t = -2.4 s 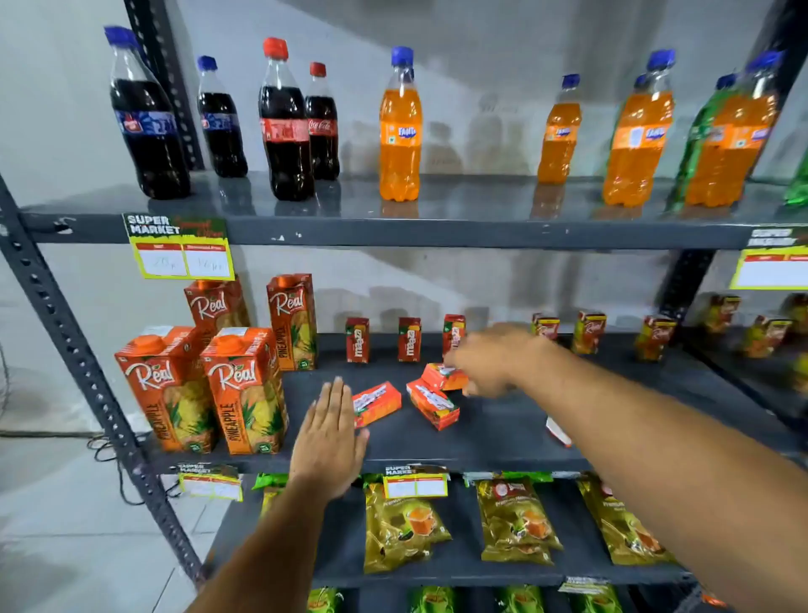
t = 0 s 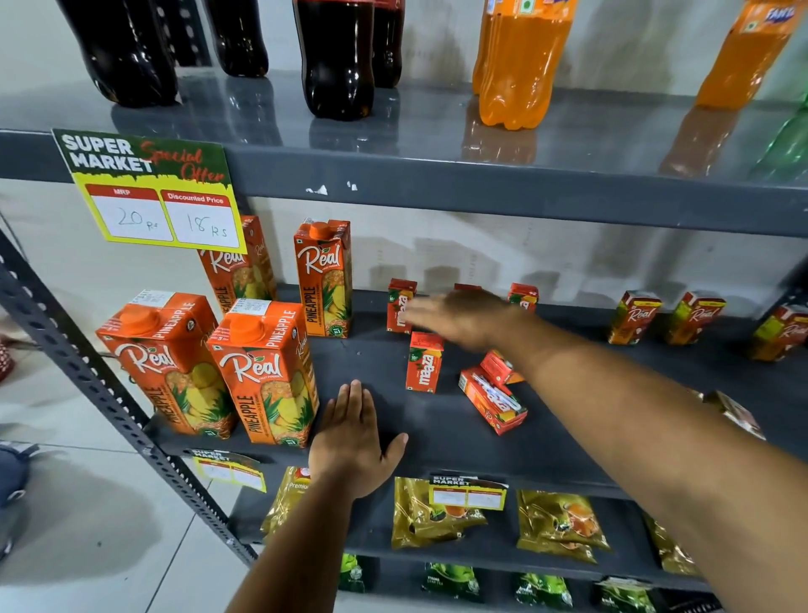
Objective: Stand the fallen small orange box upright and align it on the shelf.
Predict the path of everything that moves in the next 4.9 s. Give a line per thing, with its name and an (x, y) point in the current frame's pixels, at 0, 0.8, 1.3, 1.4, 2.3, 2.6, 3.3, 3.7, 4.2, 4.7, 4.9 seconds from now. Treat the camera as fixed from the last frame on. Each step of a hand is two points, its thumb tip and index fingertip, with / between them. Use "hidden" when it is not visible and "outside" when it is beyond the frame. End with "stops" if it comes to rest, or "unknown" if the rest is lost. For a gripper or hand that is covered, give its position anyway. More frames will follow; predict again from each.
small orange Maaza box: (500, 369) (529, 347) (536, 364) (539, 364) (533, 368) stops
small orange Maaza box: (492, 399) (492, 399) (492, 399) (492, 399) (492, 399) (492, 402) (493, 372) (483, 375) (474, 372) stops
left hand: (403, 429)/(362, 381) (402, 430)/(362, 382) (402, 430)/(363, 383) (402, 431)/(363, 383) (402, 430)/(362, 383) (402, 430)/(363, 382) (402, 429)/(362, 383) (402, 430)/(362, 383) (402, 429)/(361, 384) (401, 431)/(362, 386) (415, 423)/(386, 394)
right hand: (418, 326)/(403, 321) (514, 346)/(544, 331) (525, 315)/(571, 316) (522, 316)/(565, 318) (532, 365)/(498, 316) (483, 389)/(490, 372) (487, 351)/(496, 340) (471, 359)/(487, 343) (478, 365)/(479, 348) (503, 318)/(526, 316) (639, 352)/(651, 346)

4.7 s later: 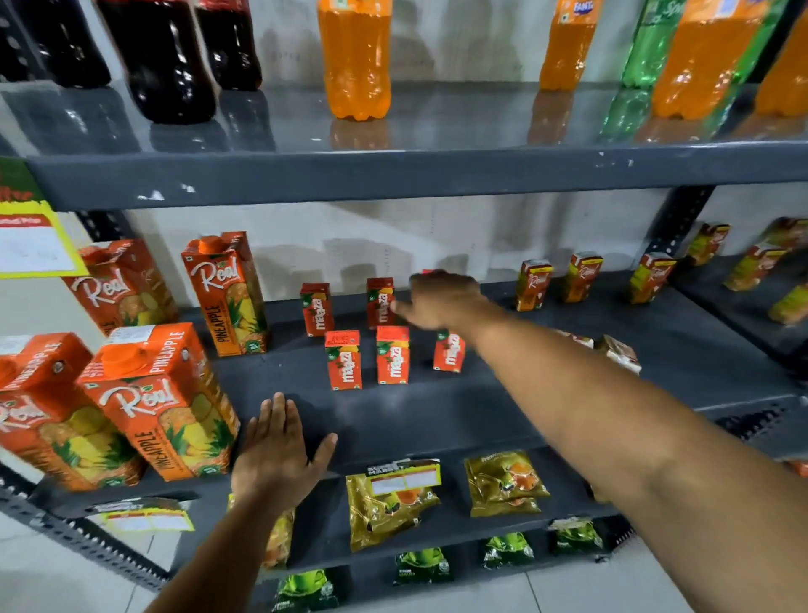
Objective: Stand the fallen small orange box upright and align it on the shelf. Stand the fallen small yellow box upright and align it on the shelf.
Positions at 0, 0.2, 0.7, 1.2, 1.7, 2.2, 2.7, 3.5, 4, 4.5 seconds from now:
small yellow Real juice box: (548, 340) (548, 340) (607, 331) (573, 325) (567, 331) (558, 326) stops
small yellow Real juice box: (619, 354) (619, 354) (619, 354) (619, 354) (619, 354) (619, 354) (619, 354) (608, 314) (611, 317) (619, 322)
left hand: (328, 432)/(283, 397) (339, 421)/(308, 399) (531, 395)/(506, 366) (538, 398)/(509, 367) (541, 401)/(510, 370) (540, 399)/(508, 368) (547, 399)/(509, 367) (563, 399)/(510, 367) (553, 400)/(511, 366) (548, 399)/(509, 367)
right hand: (406, 303)/(430, 297) (530, 312)/(540, 305) (571, 338)/(579, 321) (571, 313)/(532, 313) (537, 320)/(574, 317) (563, 299)/(574, 299) (638, 344)/(595, 306) (592, 318)/(625, 306) (605, 308)/(618, 302) (632, 308)/(600, 299)

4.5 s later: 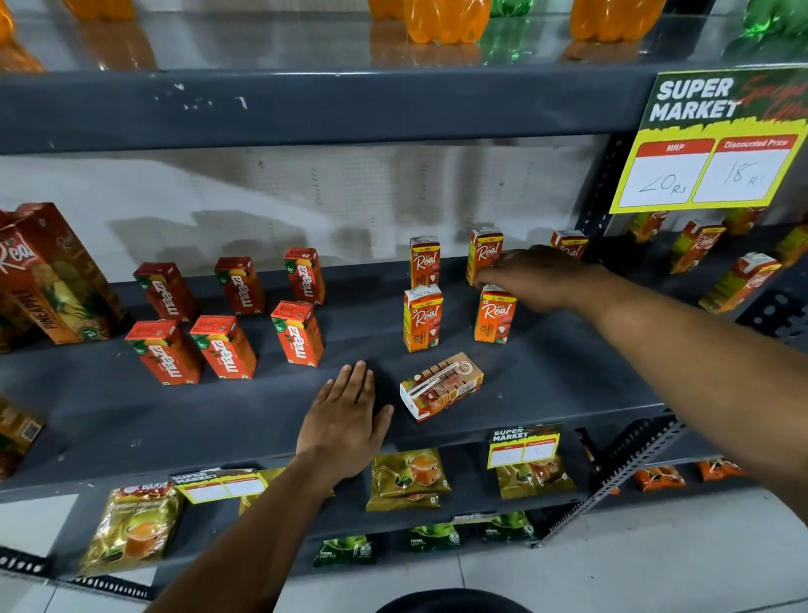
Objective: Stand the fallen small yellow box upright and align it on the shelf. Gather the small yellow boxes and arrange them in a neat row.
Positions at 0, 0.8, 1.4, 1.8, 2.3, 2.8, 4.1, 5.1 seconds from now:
small yellow Real juice box: (422, 319) (422, 319) (422, 319) (422, 319) (422, 319) (422, 319) (497, 334) (521, 374)
small yellow Real juice box: (495, 315) (497, 311) (497, 311) (497, 311) (497, 311) (497, 311) (533, 333) (559, 371)
small yellow Real juice box: (441, 386) (462, 394) (564, 306) (560, 311) (567, 311) (567, 301) (565, 333) (591, 368)
left hand: (391, 404)/(369, 363) (389, 405)/(369, 363) (393, 404)/(369, 364) (393, 401)/(369, 365) (393, 401)/(370, 365) (418, 373)/(371, 317) (522, 367)/(508, 333) (551, 407)/(525, 370)
right hand: (512, 298)/(480, 286) (484, 402)/(467, 361) (538, 324)/(577, 313) (546, 299)/(566, 287) (582, 298)/(557, 282) (596, 334)/(601, 273) (548, 368)/(544, 327) (570, 407)/(568, 365)

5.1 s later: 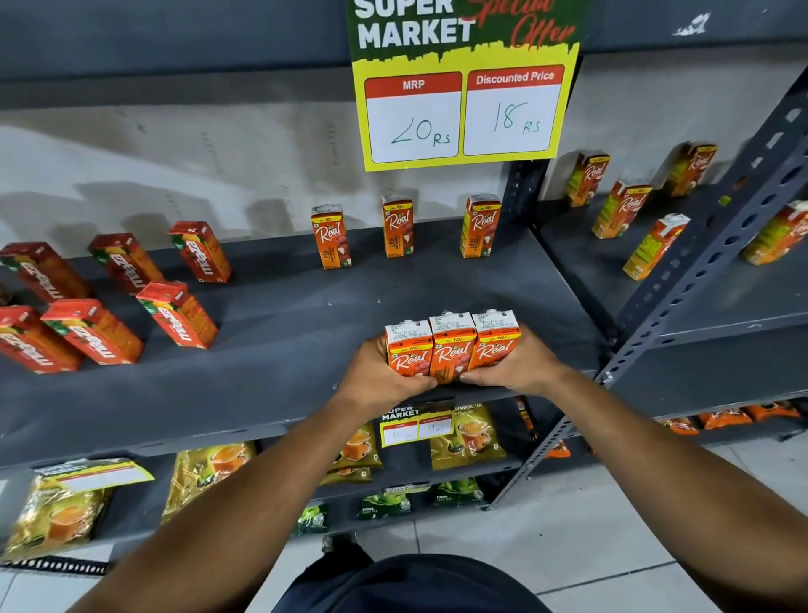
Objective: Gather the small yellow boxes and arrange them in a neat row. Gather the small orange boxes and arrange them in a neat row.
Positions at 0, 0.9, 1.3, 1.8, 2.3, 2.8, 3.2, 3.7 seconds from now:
small orange Maaza box: (33, 340) (33, 340) (33, 340) (25, 338) (74, 334) (81, 336) (56, 393) (47, 402)
small orange Maaza box: (178, 315) (178, 315) (178, 315) (173, 313) (146, 323) (140, 328) (121, 375) (117, 385)
small orange Maaza box: (93, 331) (93, 331) (93, 331) (93, 331) (105, 331) (102, 334) (79, 386) (73, 396)
left hand: (438, 384)/(418, 346) (434, 393)/(401, 315) (181, 425)/(133, 390) (21, 365)/outside (75, 366)/(74, 323) (82, 369)/(88, 326) (45, 439)/(31, 384) (44, 447)/(39, 391)
right hand: (460, 383)/(467, 339) (491, 389)/(531, 279) (428, 484)/(435, 452) (161, 348)/(191, 277) (131, 363)/(132, 326) (111, 372)/(117, 329) (107, 425)/(107, 367) (90, 438)/(94, 383)

